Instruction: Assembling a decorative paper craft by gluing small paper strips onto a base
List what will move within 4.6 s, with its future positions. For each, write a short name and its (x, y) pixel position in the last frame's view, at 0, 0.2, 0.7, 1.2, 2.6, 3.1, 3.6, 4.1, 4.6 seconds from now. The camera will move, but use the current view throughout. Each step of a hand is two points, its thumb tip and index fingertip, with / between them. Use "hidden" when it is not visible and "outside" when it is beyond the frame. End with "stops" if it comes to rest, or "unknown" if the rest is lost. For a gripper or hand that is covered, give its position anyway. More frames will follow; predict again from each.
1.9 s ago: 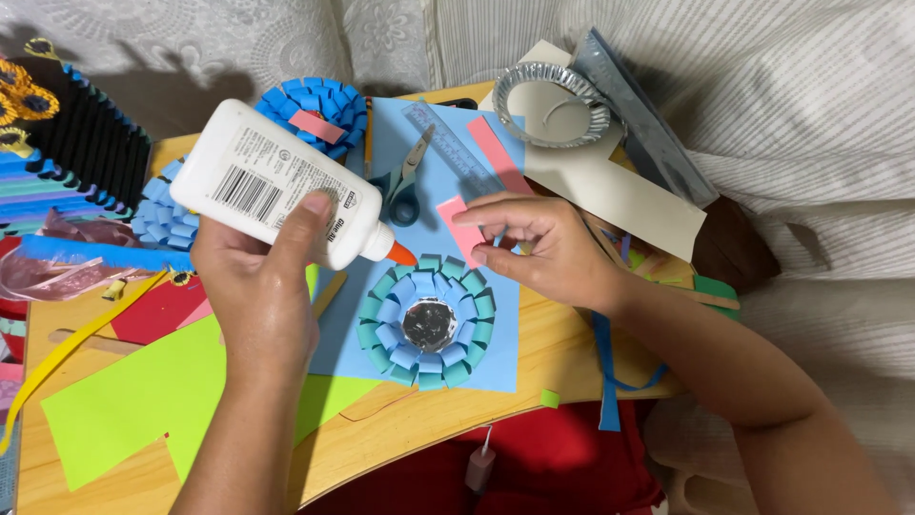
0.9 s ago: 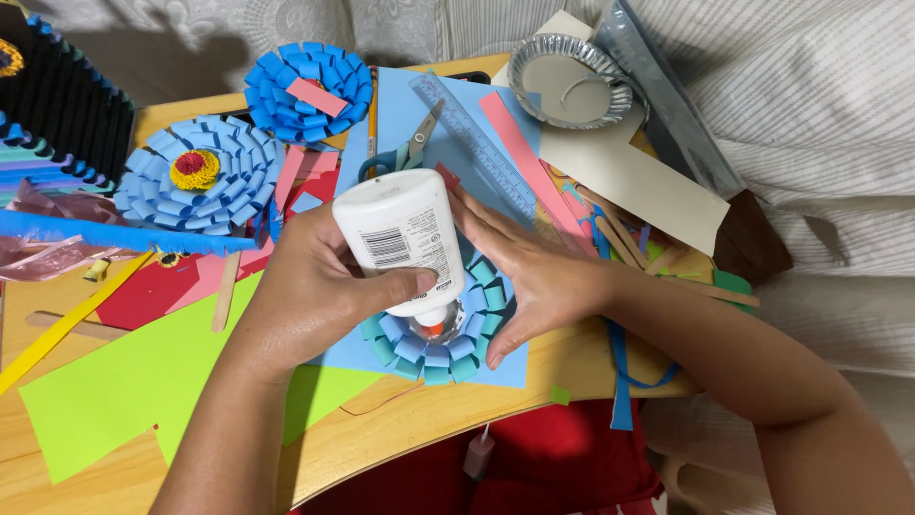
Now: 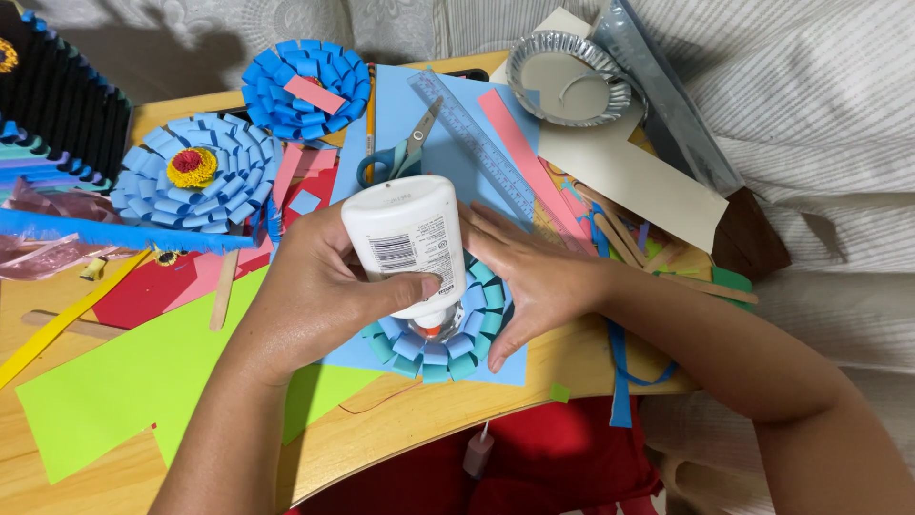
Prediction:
white glue bottle with orange tip: (409, 249) (409, 248) (415, 252) (418, 248) (403, 229) (394, 226) (386, 223) (382, 226) (381, 233)
left hand: (434, 290)/(436, 223) (434, 289)/(435, 222) (441, 290)/(442, 220) (446, 287)/(443, 214) (436, 264)/(427, 216) (429, 263)/(420, 210) (420, 261)/(414, 208) (416, 264)/(408, 191) (412, 275)/(411, 201)

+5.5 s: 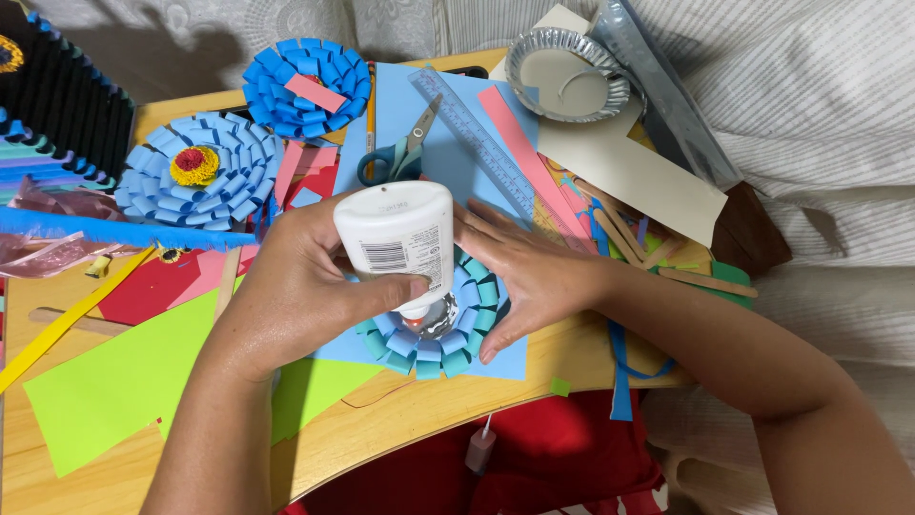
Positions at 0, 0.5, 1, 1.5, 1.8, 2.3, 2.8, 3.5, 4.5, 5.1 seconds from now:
white glue bottle with orange tip: (400, 246) (409, 254) (403, 249) (410, 255) (397, 247) (383, 236) (387, 231) (374, 203) (248, 142) (276, 132)
left hand: (422, 289)/(430, 230) (435, 297)/(440, 226) (427, 292)/(437, 224) (434, 298)/(441, 229) (423, 291)/(428, 232) (410, 279)/(415, 219) (416, 273)/(416, 206) (414, 249)/(402, 203) (281, 186)/(298, 179) (298, 177)/(324, 177)
right hand: (483, 365)/(425, 215) (487, 363)/(430, 230) (464, 348)/(419, 218) (453, 339)/(419, 232) (451, 340)/(416, 228) (449, 341)/(418, 216) (448, 340)/(415, 220) (452, 339)/(420, 218) (479, 221)/(458, 195) (474, 235)/(462, 211)

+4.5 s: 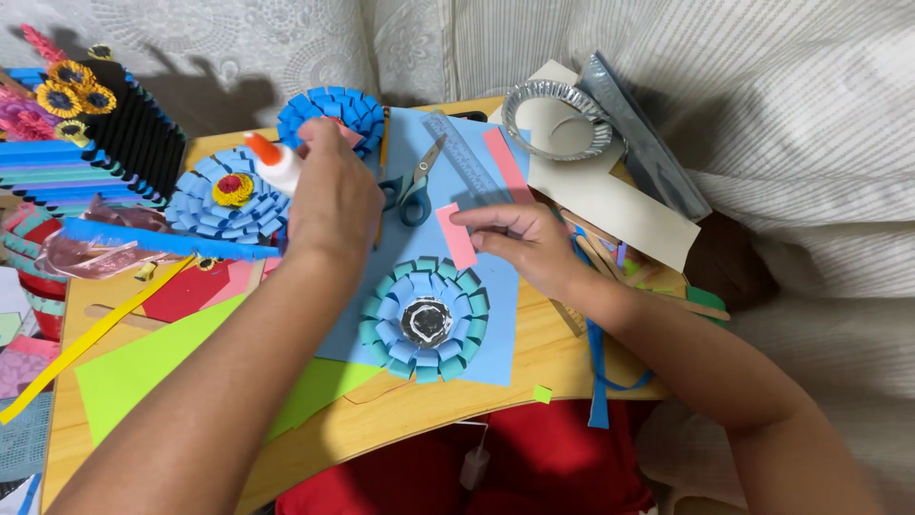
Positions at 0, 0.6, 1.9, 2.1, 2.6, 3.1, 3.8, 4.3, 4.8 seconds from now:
white glue bottle with orange tip: (280, 167) (303, 161) (324, 176) stops
short pink paper strip: (456, 236) (458, 245) (456, 245) (458, 243) (457, 246) (452, 254) stops
left hand: (304, 204)/(318, 199) (319, 198)/(340, 199) (454, 266)/(457, 261) (457, 268)/(457, 261) (453, 265)/(456, 264) (447, 258)/(442, 262) (444, 261)/(440, 268) (444, 261)/(440, 269) (449, 264)/(439, 261)
right hand: (472, 238)/(454, 216) (467, 251)/(457, 231) (471, 257)/(470, 228) (468, 256)/(460, 207) (474, 244)/(456, 231) (465, 253)/(455, 238) (461, 257)/(448, 245) stops

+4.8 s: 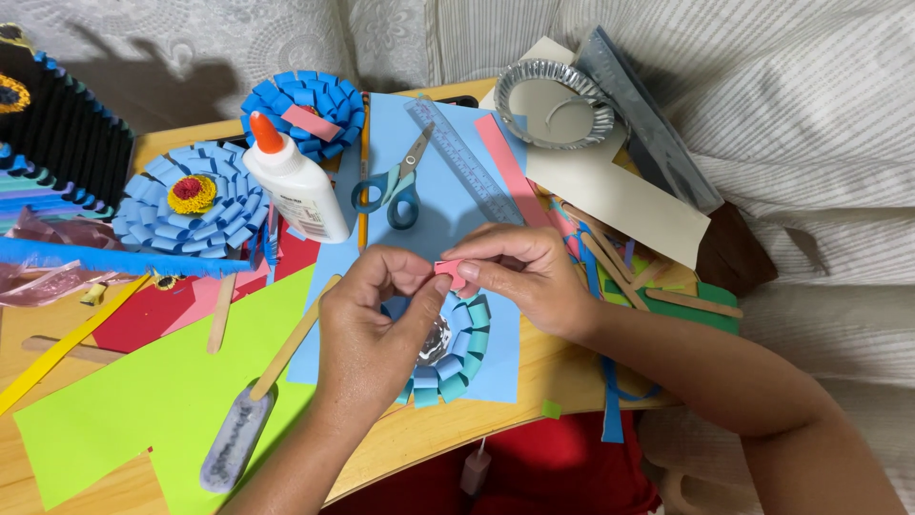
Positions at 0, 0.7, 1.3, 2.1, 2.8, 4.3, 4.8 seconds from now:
short pink paper strip: (450, 273) (452, 275) (460, 295) (459, 290) (456, 286) (451, 270) (445, 279)
left hand: (447, 280)/(435, 277) (446, 282)/(442, 285) (450, 299)/(447, 306) (460, 313)/(453, 282) (461, 303)/(453, 281) (452, 296)/(439, 257) (446, 283)/(450, 269)
right hand: (460, 272)/(448, 257) (454, 277)/(442, 256) (465, 290)/(468, 291) (465, 283)/(462, 284) (465, 279)/(461, 280) (464, 268)/(460, 267) (456, 279)/(453, 278)

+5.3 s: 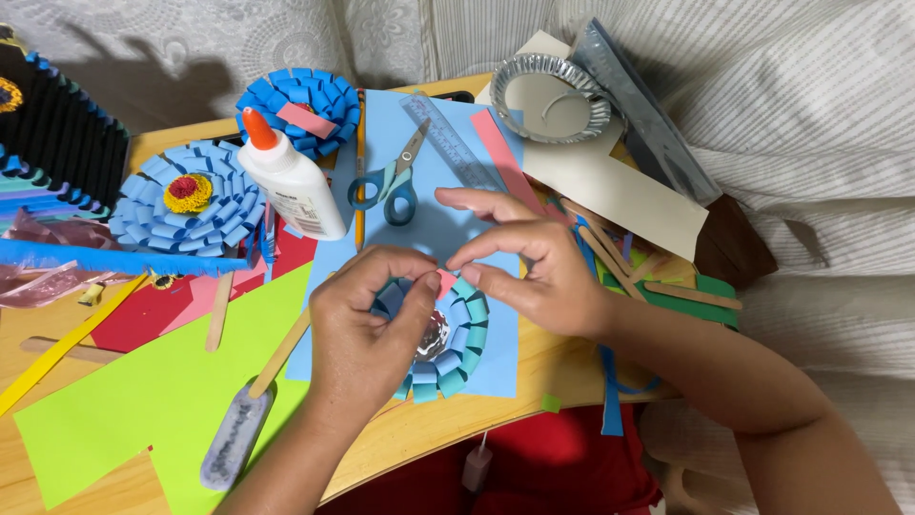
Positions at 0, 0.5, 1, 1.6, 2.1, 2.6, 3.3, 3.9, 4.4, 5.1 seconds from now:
left hand: (430, 274)/(439, 274) (431, 274)/(440, 274) (433, 275)/(439, 279) (435, 279)/(442, 282) (433, 283)/(432, 264) (449, 289)/(442, 272) (453, 288)/(442, 272) (456, 287)/(445, 274) (444, 284)/(445, 265) (438, 281)/(443, 283)

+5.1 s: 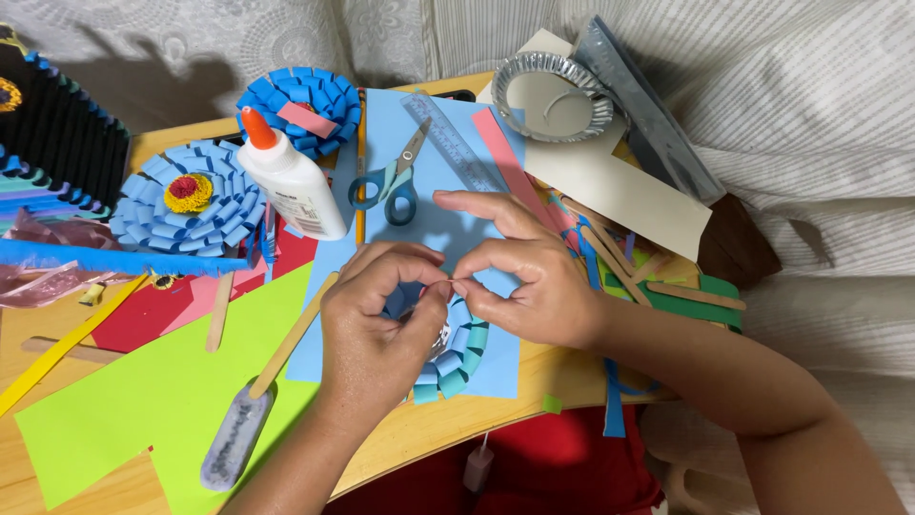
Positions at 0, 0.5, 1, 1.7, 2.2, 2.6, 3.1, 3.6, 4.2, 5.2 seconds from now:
short pink paper strip: (445, 283) (442, 281) (444, 285) (440, 284) (442, 251) (436, 251) (438, 252) (436, 268) (442, 278) (437, 283)
left hand: (438, 281)/(444, 283) (429, 276)/(432, 277) (431, 278)/(434, 277) (430, 276)/(431, 267) (449, 279)/(417, 233) (435, 273)/(426, 236) (427, 275)/(420, 238) (443, 283)/(441, 256) (441, 282)/(441, 280) (442, 300)/(432, 257)
right hand: (455, 275)/(456, 280) (450, 272)/(450, 274) (451, 276)/(453, 277) (450, 277)/(452, 276) (461, 250)/(459, 252) (453, 262)/(454, 258) (459, 259)/(459, 265) (449, 280)/(452, 272) (451, 282)/(452, 279) (451, 274)/(452, 275)

